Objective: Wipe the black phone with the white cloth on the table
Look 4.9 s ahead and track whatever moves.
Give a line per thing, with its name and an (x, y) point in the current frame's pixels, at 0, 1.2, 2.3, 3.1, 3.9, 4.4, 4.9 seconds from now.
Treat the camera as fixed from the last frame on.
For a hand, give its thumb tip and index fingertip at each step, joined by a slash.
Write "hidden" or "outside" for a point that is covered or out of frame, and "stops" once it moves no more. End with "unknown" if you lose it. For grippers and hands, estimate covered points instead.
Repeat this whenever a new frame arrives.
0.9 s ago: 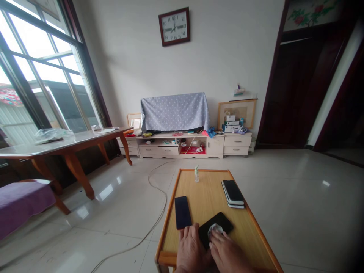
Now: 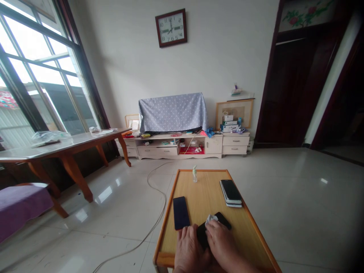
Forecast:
white cloth: (212, 220) (210, 236) (212, 223) (206, 233) (202, 234) (204, 237) (207, 241)
right hand: (210, 232)/(205, 229) (216, 236)/(211, 240) (217, 227)/(211, 231) (211, 233)/(208, 238) (205, 237)/(201, 239) (208, 242)/(204, 246) (213, 241)/(211, 246)

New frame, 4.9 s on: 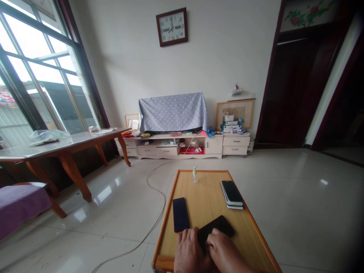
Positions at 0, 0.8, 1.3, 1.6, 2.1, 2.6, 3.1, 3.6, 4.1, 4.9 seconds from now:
white cloth: (208, 244) (217, 228) (220, 231) (222, 219) (220, 220) (218, 219) (206, 228) (209, 225) (225, 221) (207, 241)
right hand: (214, 244)/(211, 249) (222, 227)/(220, 232) (225, 229)/(223, 233) (227, 219)/(225, 224) (225, 218)/(224, 223) (222, 218)/(220, 222) (210, 226)/(208, 229) (214, 223)/(212, 229) (229, 219)/(227, 224) (214, 243)/(211, 246)

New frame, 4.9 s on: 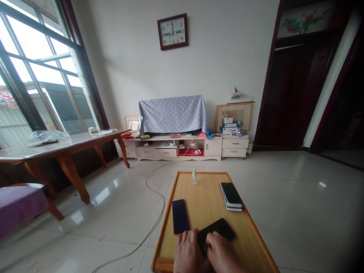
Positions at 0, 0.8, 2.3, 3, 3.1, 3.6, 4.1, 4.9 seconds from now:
white cloth: (207, 243) (210, 235) (213, 230) (223, 232) (212, 241) (207, 237) (205, 233) (214, 227)
right hand: (214, 245)/(211, 248) (215, 234)/(214, 237) (217, 228)/(216, 233) (228, 231)/(226, 236) (218, 240)/(216, 243) (213, 235)/(210, 239) (210, 230)/(208, 234) (218, 225)/(217, 229)

